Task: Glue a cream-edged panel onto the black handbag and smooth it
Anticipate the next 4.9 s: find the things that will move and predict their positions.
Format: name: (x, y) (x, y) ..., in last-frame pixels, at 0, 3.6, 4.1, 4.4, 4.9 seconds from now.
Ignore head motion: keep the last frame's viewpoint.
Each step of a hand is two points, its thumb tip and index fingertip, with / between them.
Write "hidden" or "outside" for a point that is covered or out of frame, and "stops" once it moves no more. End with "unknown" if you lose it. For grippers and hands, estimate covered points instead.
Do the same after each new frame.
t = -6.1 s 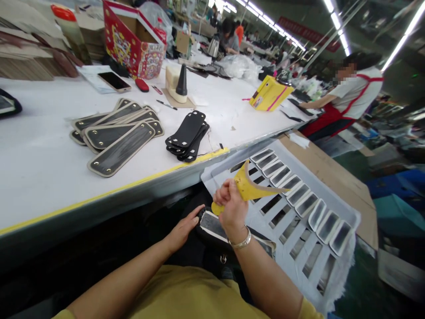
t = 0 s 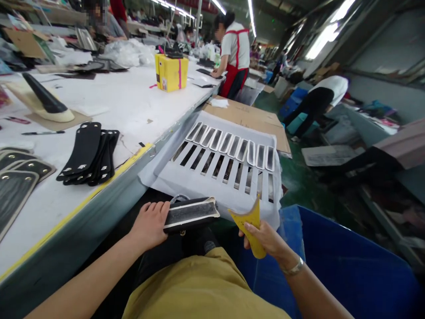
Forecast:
yellow plastic scraper tool: (251, 228) (212, 200) (223, 205) stops
left hand: (167, 227)/(172, 205) (210, 220)/(210, 203) (208, 221)/(209, 204) (207, 221)/(208, 204) (210, 220)/(209, 196)
right hand: (244, 221)/(241, 234) (210, 200)/(212, 205) (221, 195)/(224, 202) (219, 190)/(223, 200) (219, 190)/(222, 199)

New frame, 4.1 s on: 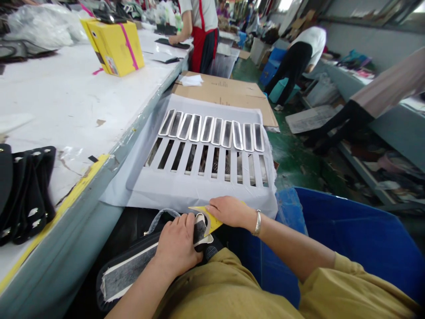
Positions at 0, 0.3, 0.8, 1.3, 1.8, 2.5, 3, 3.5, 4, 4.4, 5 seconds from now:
yellow plastic scraper tool: (211, 219) (212, 215) (211, 218) (208, 213) (208, 211) (207, 212) (208, 210) (212, 215) (222, 218) (237, 228) (212, 228)
left hand: (195, 248)/(194, 222) (194, 248)/(193, 223) (197, 245)/(192, 212) (202, 241)/(192, 216) (202, 239)/(192, 217) (202, 239)/(193, 223) (202, 241)/(195, 224) (204, 241)/(198, 225) (202, 244)/(195, 220) (205, 241)/(192, 212) (199, 239)/(193, 214)
right hand: (206, 207)/(213, 213) (202, 201)/(211, 210) (203, 202)/(209, 209) (198, 201)/(205, 207) (196, 202)/(203, 207) (193, 205)/(201, 207) (191, 207)/(200, 206) (197, 208)/(204, 210) (206, 214)/(214, 215) (235, 213)/(229, 231) (206, 239)/(204, 218)

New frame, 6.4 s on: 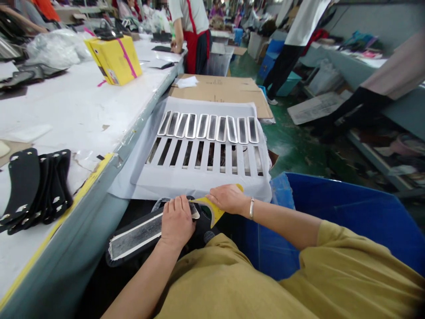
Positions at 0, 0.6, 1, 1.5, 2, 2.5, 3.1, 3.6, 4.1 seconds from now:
yellow plastic scraper tool: (216, 206) (207, 210) (207, 209) (211, 218) hidden hidden (201, 198) (215, 203) (207, 202)
black handbag with cream-edged panel: (154, 232) (152, 233) (151, 232) (154, 232) (154, 233) (156, 224) (152, 230) (153, 230) (148, 233)
left hand: (190, 215)/(184, 196) (193, 219)/(189, 190) (189, 216)/(189, 190) (189, 216)/(189, 191) (191, 218)/(190, 192) (194, 218)/(191, 189) (196, 214)/(185, 191) (195, 214)/(186, 194) (193, 223)/(196, 215)
right hand: (207, 196)/(214, 199) (196, 200)/(204, 203) (197, 197)/(205, 202) (205, 207)/(205, 216) unknown

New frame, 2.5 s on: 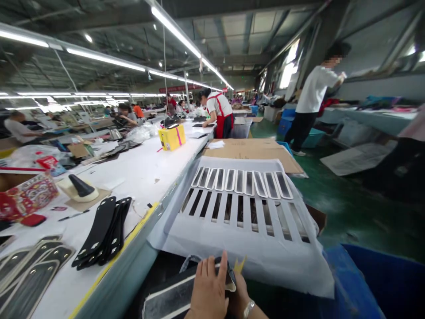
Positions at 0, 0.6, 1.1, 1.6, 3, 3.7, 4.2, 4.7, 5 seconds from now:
yellow plastic scraper tool: hidden (233, 266) (251, 278) (243, 274) hidden (244, 270) (241, 264) (227, 261) (222, 259)
black handbag with cream-edged panel: (187, 292) (184, 301) (185, 301) (180, 303) (177, 309) (184, 300) (185, 299) (180, 302) (178, 304)
left hand: (227, 295)/(225, 254) (230, 290)/(219, 254) (229, 288)/(219, 258) (228, 303)/(231, 290) (228, 304)/(231, 292) (229, 299)/(232, 290) (229, 296)/(232, 290) (228, 301)/(231, 291) (227, 301)/(230, 292)

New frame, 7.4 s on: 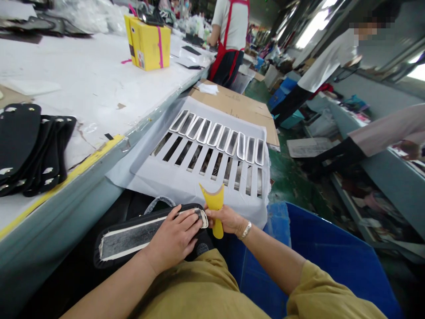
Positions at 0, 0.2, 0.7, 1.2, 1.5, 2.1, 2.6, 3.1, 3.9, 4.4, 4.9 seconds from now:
yellow plastic scraper tool: (215, 207) (214, 207) (213, 204) (215, 207) (213, 200) (229, 216) (212, 223) (211, 224) (209, 224) (207, 225) (219, 228)
left hand: (198, 238)/(206, 223) (199, 238)/(206, 223) (199, 241)/(206, 223) (199, 241)/(206, 225) (199, 239)/(206, 224) (197, 241)/(204, 226) (198, 238)/(204, 226) (205, 245)/(201, 208) (199, 241)/(197, 200) (186, 235)/(193, 197) (188, 232)/(192, 200)
right hand: (207, 212)/(207, 208) (205, 213)/(203, 209) (199, 214)/(204, 208) (203, 209)/(206, 212) (200, 208)/(203, 206) (228, 208)/(227, 214) (209, 208)/(214, 213) (209, 210)/(213, 216) (208, 211)/(212, 218) (212, 214)/(213, 222) (224, 215)/(220, 230)

